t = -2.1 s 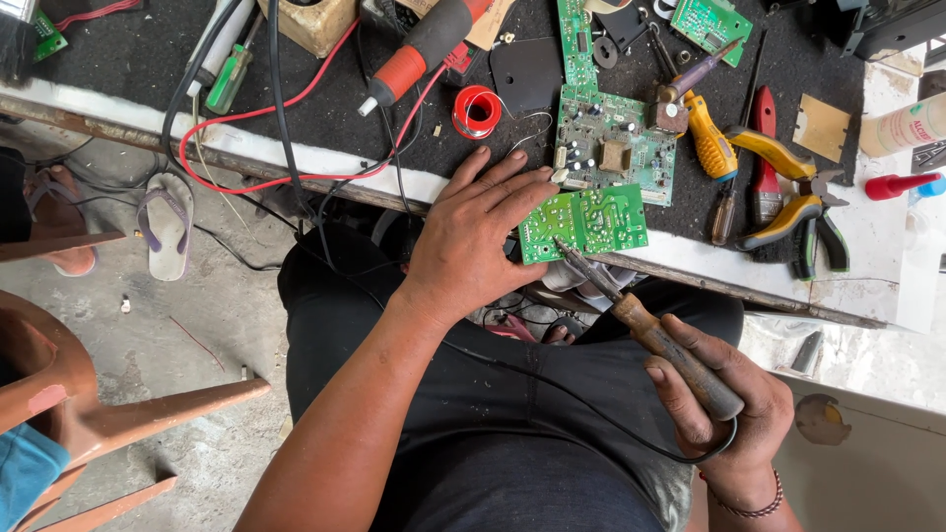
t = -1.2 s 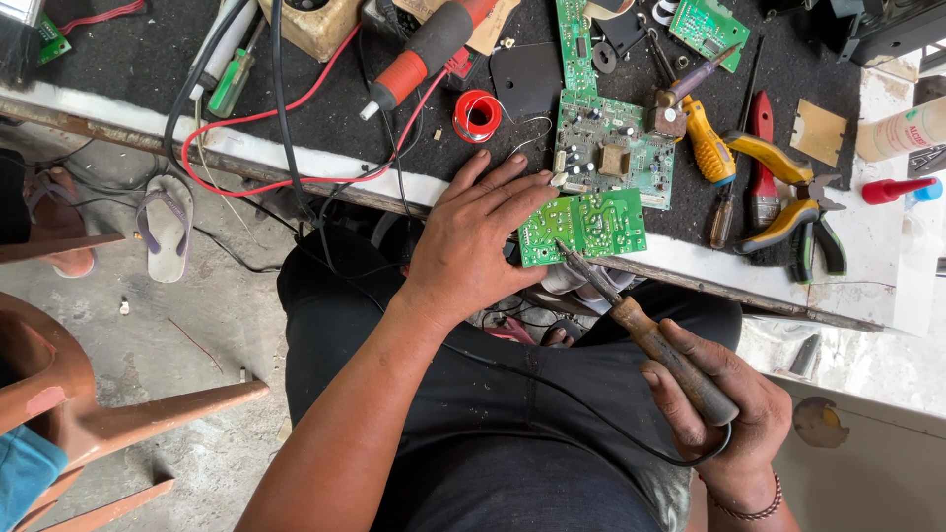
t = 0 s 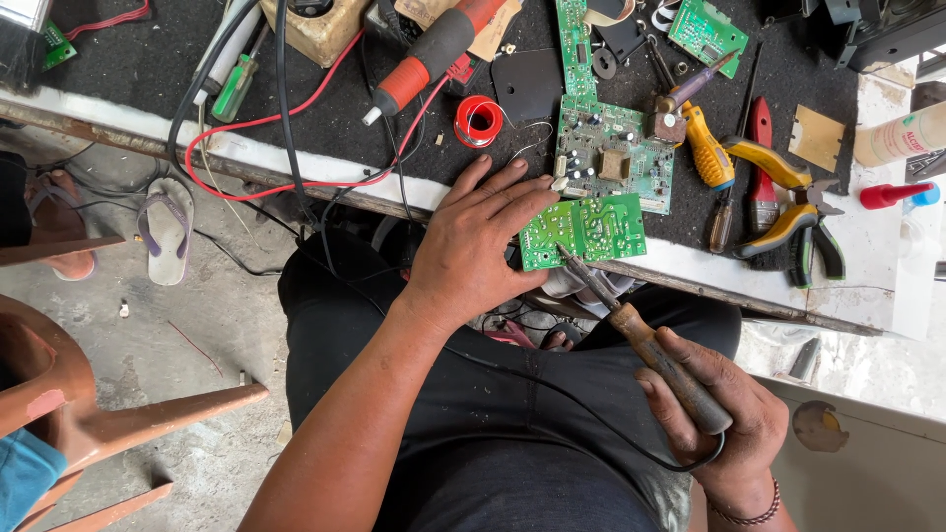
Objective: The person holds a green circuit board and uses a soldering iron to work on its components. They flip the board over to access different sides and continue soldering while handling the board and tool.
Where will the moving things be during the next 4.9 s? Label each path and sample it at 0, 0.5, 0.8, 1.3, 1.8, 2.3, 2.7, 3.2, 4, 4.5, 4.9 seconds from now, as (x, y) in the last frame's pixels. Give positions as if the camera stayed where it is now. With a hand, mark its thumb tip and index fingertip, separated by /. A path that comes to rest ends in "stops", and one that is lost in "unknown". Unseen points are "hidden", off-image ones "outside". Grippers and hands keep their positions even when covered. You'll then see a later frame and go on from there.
wooden-handled soldering iron: (634, 330) (633, 329) (632, 331) (630, 332) (631, 330) (631, 330) (631, 333) (709, 313) (643, 217) (638, 222) (665, 304)
left hand: (548, 268)/(556, 193) (546, 270)/(556, 194) (546, 269)/(555, 195) (547, 268)/(556, 194) (546, 270)/(556, 196) (547, 269)/(556, 194) (545, 270)/(556, 195) (543, 267)/(555, 196) (560, 271)/(588, 180) (559, 281)/(553, 214) (548, 278)/(551, 215)
right hand: (649, 374)/(671, 339) (648, 374)/(670, 340) (647, 375)/(669, 338) (645, 375)/(668, 339) (647, 373)/(668, 337) (648, 372)/(669, 336) (644, 376)/(669, 340) (703, 369)/(745, 328) (603, 274)/(649, 236) (606, 272)/(641, 239) (687, 359)/(698, 310)

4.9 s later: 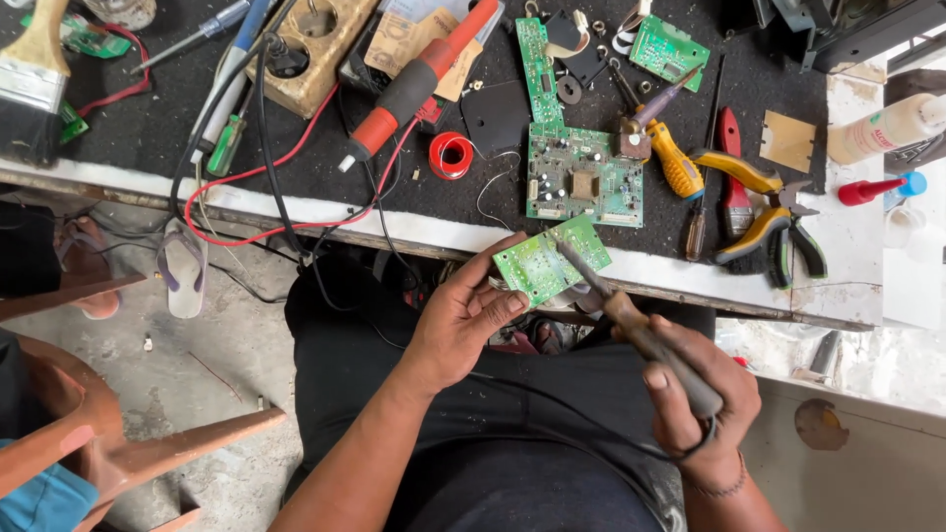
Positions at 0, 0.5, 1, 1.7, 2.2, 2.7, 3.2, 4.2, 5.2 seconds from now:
small green circuit board: (551, 260) (549, 266) (550, 265) (549, 265) (550, 264) (550, 264) (550, 264) (548, 263) (541, 380)
wooden-handled soldering iron: (631, 319) (625, 359) (624, 359) (628, 355) (630, 355) (628, 356) (629, 357) (659, 345) (611, 285)
left hand: (521, 301)/(521, 240) (519, 306)/(519, 244) (518, 307)/(518, 244) (518, 307)/(519, 243) (518, 307)/(518, 244) (519, 305)/(520, 245) (520, 307)/(520, 248) (516, 306)/(517, 253) (511, 291)/(563, 290)
right hand: (654, 372)/(664, 323) (649, 401)/(650, 357) (654, 405)/(659, 362) (652, 398)/(657, 356) (658, 400)/(664, 356) (654, 404)/(666, 358) (654, 403)/(664, 358) (671, 396)/(689, 353) (579, 470)/(622, 325)

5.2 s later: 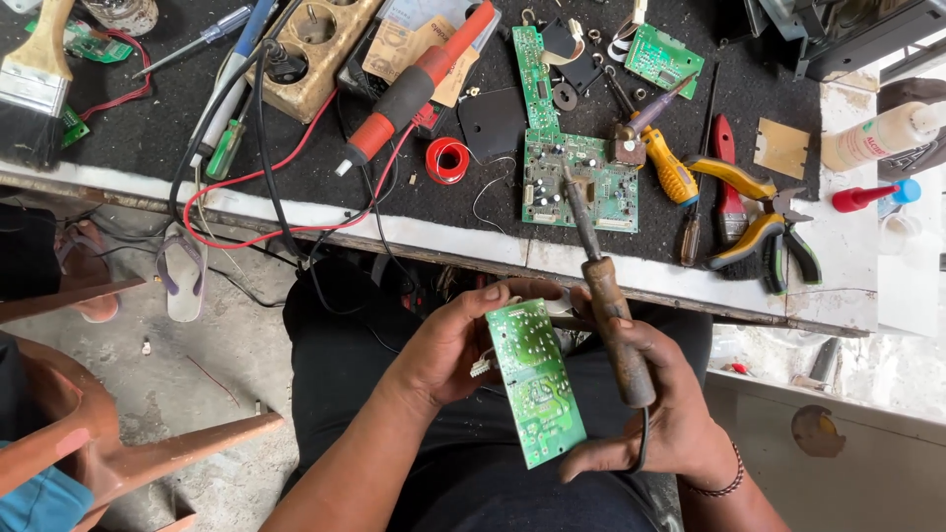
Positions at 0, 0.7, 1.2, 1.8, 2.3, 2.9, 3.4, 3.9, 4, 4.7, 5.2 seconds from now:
small green circuit board: (535, 381) (572, 360) (618, 353) (589, 333) (541, 315) (518, 314) (492, 311) (488, 270) (488, 271) (507, 272) (511, 270)
wooden-handled soldering iron: (605, 287) (654, 260) (706, 251) (699, 241) (632, 229) (617, 291) (629, 349) (637, 332) (631, 330) (611, 333) (599, 330)
left hand: (505, 293)/(558, 291) (516, 286)/(555, 273) (578, 342)/(584, 275) (593, 450)/(577, 263) (537, 402)/(533, 258) (514, 366)/(506, 273) (476, 343)/(486, 274) (442, 264)/(500, 230) (450, 263)/(501, 234) (484, 249)/(518, 245) (482, 250)/(517, 240)
right hand: (572, 471)/(615, 326) (575, 455)/(662, 311) (644, 455)/(728, 285) (593, 446)/(707, 283) (546, 415)/(632, 259) (609, 399)/(627, 327) (669, 410)/(668, 348) (676, 396)/(678, 335) (664, 395)/(670, 332) (635, 377)/(634, 329) (626, 377)/(624, 327)

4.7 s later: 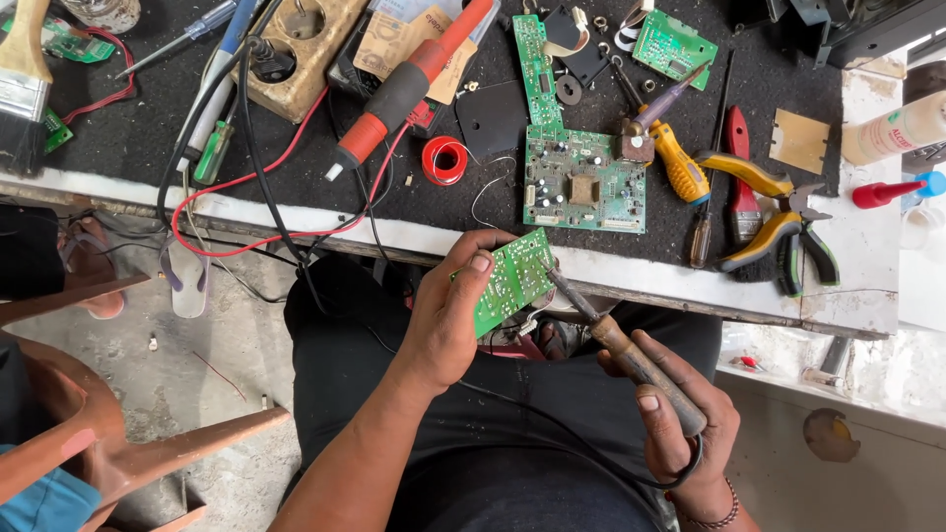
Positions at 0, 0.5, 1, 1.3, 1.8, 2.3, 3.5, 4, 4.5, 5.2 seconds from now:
small green circuit board: (507, 281) (512, 279) (512, 280) (513, 279) (514, 279) (509, 280) (534, 339) (551, 330) (557, 323) (549, 328)
wooden-handled soldering iron: (616, 341) (604, 338) (598, 340) (597, 341) (596, 341) (592, 339) (609, 281) (639, 272) (656, 269) (640, 270)
left hand: (482, 258)/(520, 251) (480, 259)/(518, 246) (480, 259)/(518, 246) (479, 259)/(517, 254) (481, 260)/(518, 253) (479, 261)/(513, 245) (459, 269)/(538, 273) (522, 325)/(555, 301) (562, 356)/(562, 311) (560, 356)/(559, 337)
right hand: (642, 390)/(641, 337) (632, 389)/(631, 333) (621, 390)/(620, 334) (617, 391)/(618, 336) (618, 389)/(616, 336) (612, 389)/(615, 335) (554, 398)/(609, 330) (581, 395)/(647, 332) (582, 391)/(659, 329) (573, 396)/(649, 329)

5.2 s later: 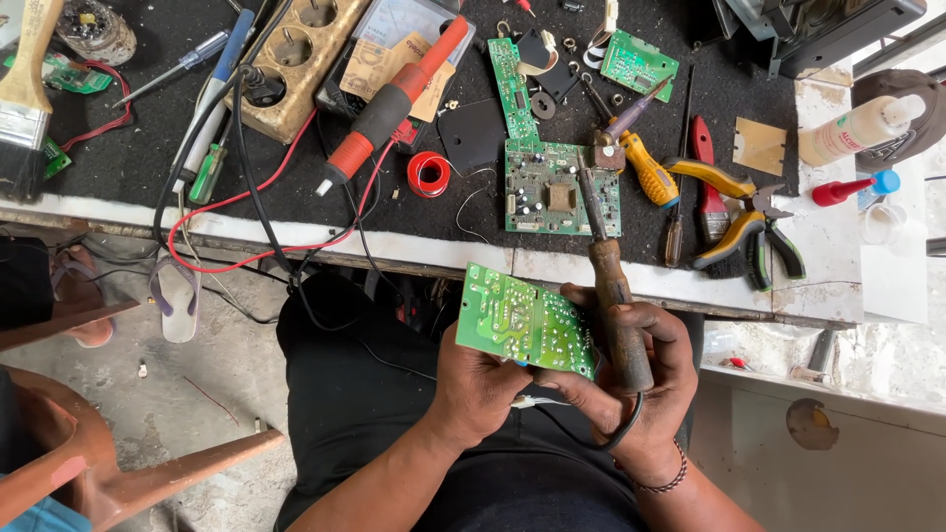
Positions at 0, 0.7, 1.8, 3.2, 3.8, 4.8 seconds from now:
small green circuit board: (526, 322) (586, 224) (570, 183) stops
wooden-handled soldering iron: (609, 266) (683, 200) (664, 189) (618, 266) (621, 270) (627, 255)
small blue capacitor: hidden (512, 278) (512, 279) (563, 321) (562, 324) (565, 297)
left hand: (542, 353)/(540, 335) (503, 291)/(510, 266) (497, 286)/(504, 267) (558, 344)/(560, 307) (554, 343)/(554, 309) (563, 311)/(566, 288)
right hand: (553, 388)/(620, 320) (587, 278)/(665, 245) (579, 258)/(648, 228) (588, 337)/(638, 325) (592, 342)/(638, 328) (601, 322)/(640, 308)

